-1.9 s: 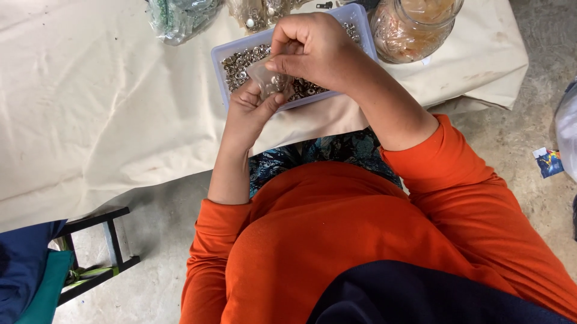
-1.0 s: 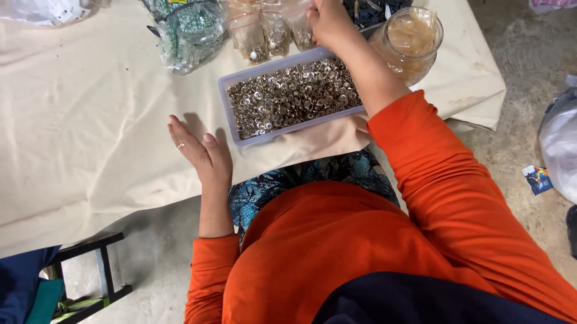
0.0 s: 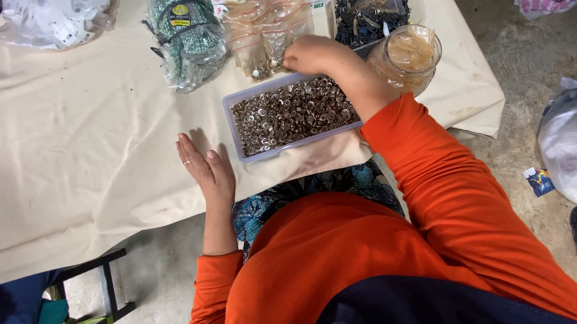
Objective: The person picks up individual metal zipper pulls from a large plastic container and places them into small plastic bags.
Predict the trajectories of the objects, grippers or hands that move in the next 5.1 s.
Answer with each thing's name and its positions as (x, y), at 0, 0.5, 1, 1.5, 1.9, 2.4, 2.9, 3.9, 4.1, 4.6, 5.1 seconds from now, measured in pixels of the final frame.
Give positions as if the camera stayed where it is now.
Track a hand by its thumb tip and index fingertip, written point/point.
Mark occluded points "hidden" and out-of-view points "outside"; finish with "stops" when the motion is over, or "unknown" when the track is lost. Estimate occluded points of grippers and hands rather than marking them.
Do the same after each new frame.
small clear zip bag: hidden hidden (412, 52) (401, 80) (312, 144) (297, 154) (295, 160) (309, 204) (302, 201) (271, 185) (249, 117)
left hand: (209, 154)/(183, 137) (208, 152)/(181, 136) (212, 153)/(186, 137) (218, 156)/(188, 139) (316, 172)/(288, 137) (294, 153)/(294, 149) (303, 162)/(297, 161) (319, 219)/(329, 188) (309, 219)/(316, 190) (284, 193)/(289, 169) (261, 129)/(242, 100)
right hand: (286, 64)/(296, 77) (276, 63)/(292, 72) (421, 42)/(439, 40) (418, 68)/(417, 73) (326, 131)/(323, 136) (324, 143)/(320, 133) (308, 161)/(304, 157) (310, 230)/(326, 220) (304, 224)/(324, 218) (283, 189)/(274, 184) (306, 121)/(298, 117)

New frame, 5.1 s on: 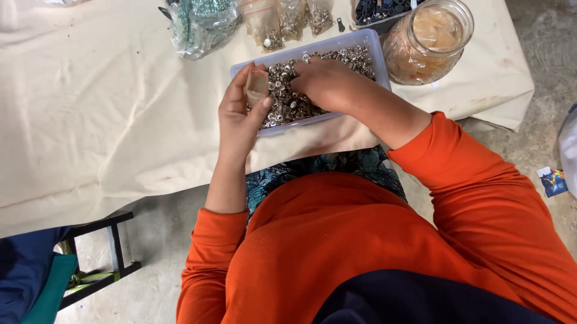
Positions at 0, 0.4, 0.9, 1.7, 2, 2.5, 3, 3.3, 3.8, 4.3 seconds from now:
small clear zip bag: (257, 86) (275, 84) stops
left hand: (270, 101)/(251, 67) (287, 94)/(271, 64) (290, 92)/(274, 63) (291, 91)/(278, 64) (290, 92)/(279, 63) (288, 92)/(275, 65) (288, 91)/(275, 65) (289, 92)/(277, 65) (289, 91)/(279, 64) (289, 90)/(281, 65)
right hand: (317, 95)/(309, 91) (313, 68)/(306, 60) (288, 60)/(285, 54) (299, 62)/(277, 68) (295, 64)/(274, 72) (319, 88)/(313, 74) (311, 79)/(304, 76) (310, 67)/(304, 64) (292, 69)/(279, 68) (295, 69)/(274, 71)

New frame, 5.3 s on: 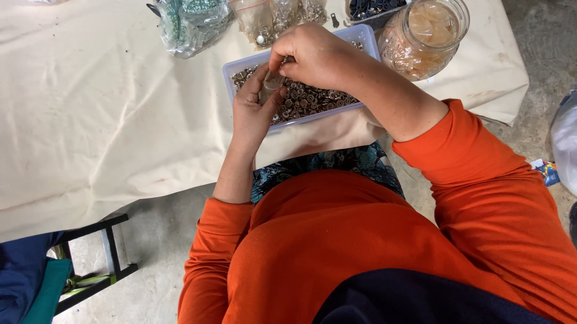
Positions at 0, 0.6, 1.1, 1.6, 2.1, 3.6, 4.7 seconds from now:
right hand: (282, 70)/(274, 69) (278, 71)/(267, 71) (320, 99)/(300, 72) (306, 72)/(300, 68) (297, 53)/(293, 52) (277, 63)/(272, 61) (323, 103)/(316, 83)

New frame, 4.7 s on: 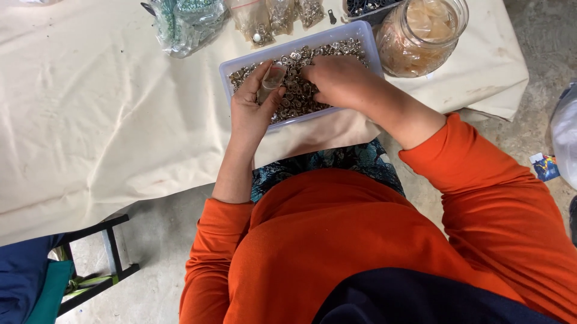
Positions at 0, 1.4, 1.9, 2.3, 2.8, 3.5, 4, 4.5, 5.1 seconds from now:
right hand: (321, 101)/(314, 81) (280, 66)/(266, 68) (274, 68)/(264, 73) (334, 104)/(339, 88) (305, 66)/(300, 58) (285, 66)/(275, 64) (281, 71)/(269, 69) (279, 75)/(265, 71) (284, 68)/(277, 66)

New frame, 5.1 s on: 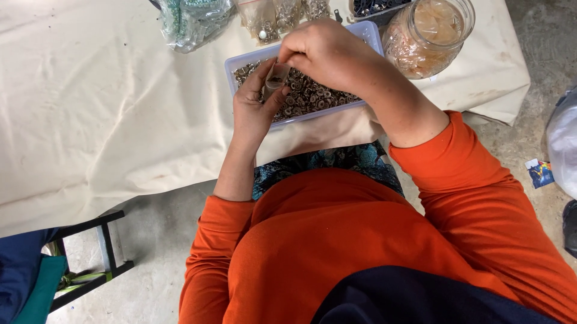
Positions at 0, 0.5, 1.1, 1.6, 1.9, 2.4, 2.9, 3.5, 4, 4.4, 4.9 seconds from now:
small clear zip bag: (275, 81) (276, 79) (276, 84) (275, 84) (279, 85) (294, 85) (331, 5) (320, 8) (331, 13) stops
left hand: (286, 88)/(274, 60) (286, 88)/(274, 59) (287, 89)/(277, 59) (287, 89)/(276, 60) (277, 88)/(271, 55) (299, 104)/(302, 99) (221, 132)/(190, 105) (216, 135)/(187, 108) (221, 133)/(196, 106) (219, 131)/(194, 105) (317, 136)/(304, 85)
right hand: (291, 64)/(284, 63) (314, 70)/(308, 67) (281, 70)/(274, 65) (282, 69)/(273, 66) (290, 77)/(289, 72) (288, 82)/(285, 39) (339, 6)/(334, 7) (329, 8)/outside (450, 11)/(457, 5) unknown

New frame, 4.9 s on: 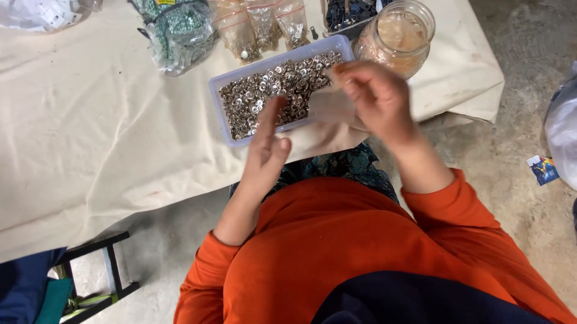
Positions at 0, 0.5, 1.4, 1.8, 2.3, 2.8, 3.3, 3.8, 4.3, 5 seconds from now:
small empty clear zip bag: (332, 103) (299, 129) (272, 123) (260, 125) (280, 138) (283, 172) (274, 182) (285, 179) (242, 156) (218, 139)
left hand: (286, 141)/(275, 96) (287, 132)/(288, 109) (254, 125)/(261, 103) (233, 125)/(244, 111) (268, 127)/(269, 119) (294, 153)/(289, 152) (288, 176)/(296, 145) (296, 193)/(303, 160) (244, 158)/(249, 131) (213, 137)/(214, 112)
right hand: (345, 77)/(343, 77) (304, 123)/(310, 117) (291, 122)/(288, 129) (288, 126)/(285, 131) (303, 121)/(300, 120) (289, 154)/(288, 155) (290, 173)/(281, 169) (286, 198)/(292, 193) (246, 94)/(222, 91) (298, 95)/(294, 93)

